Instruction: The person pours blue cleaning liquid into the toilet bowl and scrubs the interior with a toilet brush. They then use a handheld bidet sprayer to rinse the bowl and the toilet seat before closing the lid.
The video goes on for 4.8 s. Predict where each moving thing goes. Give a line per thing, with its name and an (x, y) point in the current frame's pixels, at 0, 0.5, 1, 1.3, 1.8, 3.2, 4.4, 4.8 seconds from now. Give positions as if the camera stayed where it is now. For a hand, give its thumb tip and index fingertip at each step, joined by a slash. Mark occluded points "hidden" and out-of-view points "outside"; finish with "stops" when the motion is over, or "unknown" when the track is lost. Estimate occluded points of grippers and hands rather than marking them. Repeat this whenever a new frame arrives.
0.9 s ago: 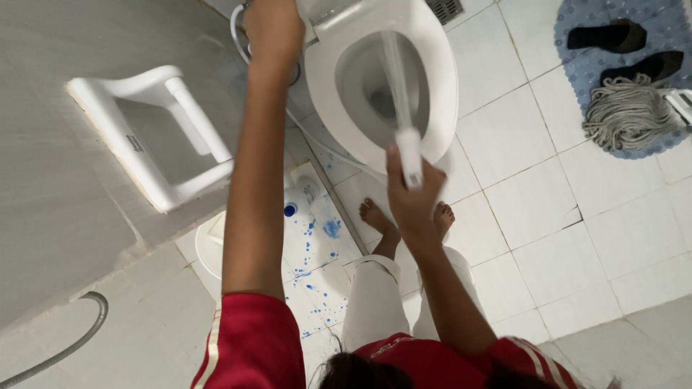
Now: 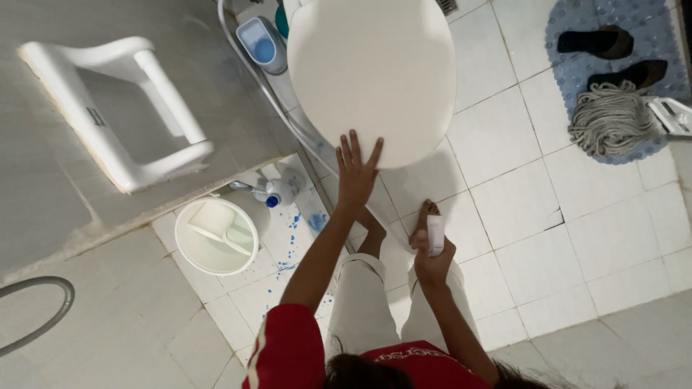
white handheld bidet sprayer: (436, 234) (421, 219) (429, 234) (414, 196) (387, 183) (357, 182) (397, 146) (338, 170)
left hand: (378, 169)/(383, 138) (387, 174)/(385, 145) (391, 165)/(385, 151) (389, 199)/(392, 192) (361, 143)/(379, 134) (338, 157)/(346, 153) (381, 175)/(391, 165) (370, 210)/(374, 201)
right hand: (420, 229)/(414, 243) (402, 216)/(405, 211) (414, 228)/(413, 236) (395, 194)/(402, 210) (371, 182)/(381, 208) (311, 162)/(333, 219) (374, 140)/(378, 162) (321, 167)/(336, 180)

